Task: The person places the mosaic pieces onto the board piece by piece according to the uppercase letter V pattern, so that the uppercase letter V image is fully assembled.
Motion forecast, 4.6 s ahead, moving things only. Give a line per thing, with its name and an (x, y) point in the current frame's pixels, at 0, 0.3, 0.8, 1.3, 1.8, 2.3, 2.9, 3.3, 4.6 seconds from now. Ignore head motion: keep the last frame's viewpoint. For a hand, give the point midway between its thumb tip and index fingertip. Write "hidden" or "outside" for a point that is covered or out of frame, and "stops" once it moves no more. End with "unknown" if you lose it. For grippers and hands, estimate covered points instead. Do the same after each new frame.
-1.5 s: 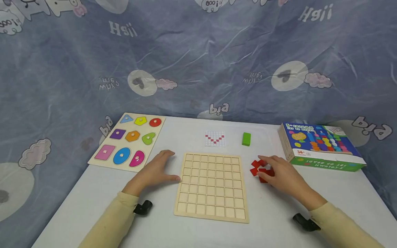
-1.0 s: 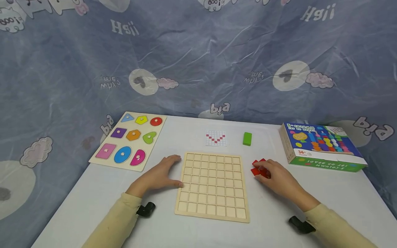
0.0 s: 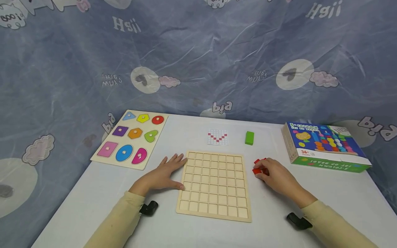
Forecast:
red square mosaic tile: (257, 171) (258, 170) (257, 171) (256, 171) (252, 172) (245, 177) (231, 186) (223, 190) (214, 198)
right hand: (260, 173) (260, 173) (260, 172) (261, 172) (258, 172) (250, 177) (236, 185) (228, 191) (219, 199)

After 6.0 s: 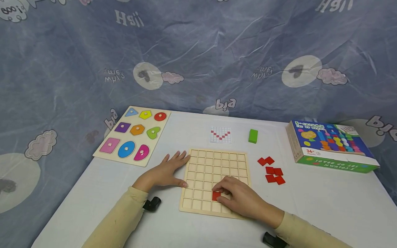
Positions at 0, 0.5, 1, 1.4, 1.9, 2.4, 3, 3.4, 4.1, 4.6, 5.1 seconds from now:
red square mosaic tile: (270, 178) (270, 178) (270, 178) (270, 178) (270, 178) (270, 178) (260, 179) (259, 179) (261, 179) (259, 179) (256, 176)
right hand: (220, 196) (229, 190) (241, 187) (253, 185) (269, 180) (272, 179) (263, 180) (262, 180) (262, 181) (262, 180) (260, 176)

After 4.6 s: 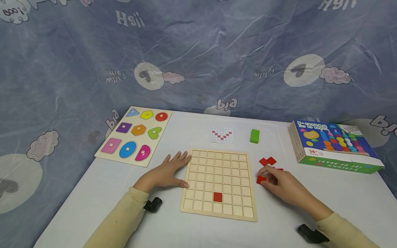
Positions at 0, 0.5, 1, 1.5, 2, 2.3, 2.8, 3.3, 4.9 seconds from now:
red square mosaic tile: (261, 180) (258, 177) (248, 177) (237, 178) (225, 182) (218, 184) (212, 186) stops
right hand: (264, 180) (262, 177) (254, 177) (243, 179) (230, 183) (224, 184) (217, 186) (214, 187) (213, 187)

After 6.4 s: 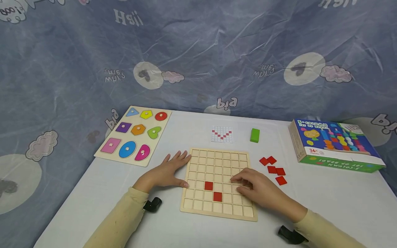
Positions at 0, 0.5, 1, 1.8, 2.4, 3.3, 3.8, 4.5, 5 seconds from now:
red square mosaic tile: (281, 180) (281, 180) (281, 180) (274, 180) (263, 180) (264, 180) (263, 180) (260, 175) (252, 174)
right hand: (238, 186) (261, 181) (278, 180) (277, 181) (265, 180) (265, 181) (265, 181) (264, 175) (257, 175)

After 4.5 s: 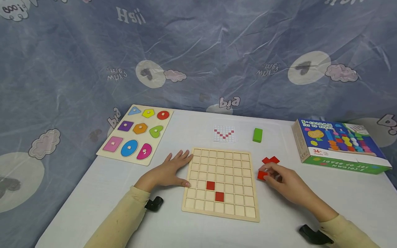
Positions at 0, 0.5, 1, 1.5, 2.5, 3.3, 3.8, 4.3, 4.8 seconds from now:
red square mosaic tile: (262, 176) (254, 175) (245, 175) (236, 175) (218, 173) (207, 176) (203, 175) stops
right hand: (267, 176) (260, 175) (251, 175) (242, 175) (223, 173) (211, 175) (208, 176) stops

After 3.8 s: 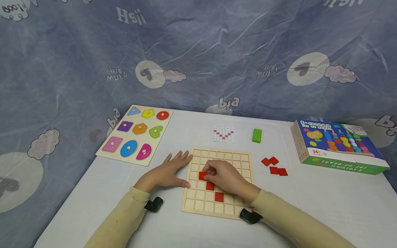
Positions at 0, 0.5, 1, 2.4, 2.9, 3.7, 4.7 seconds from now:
right hand: (208, 176) (208, 176) (206, 176) (206, 175) (212, 174) (227, 176) (254, 172)

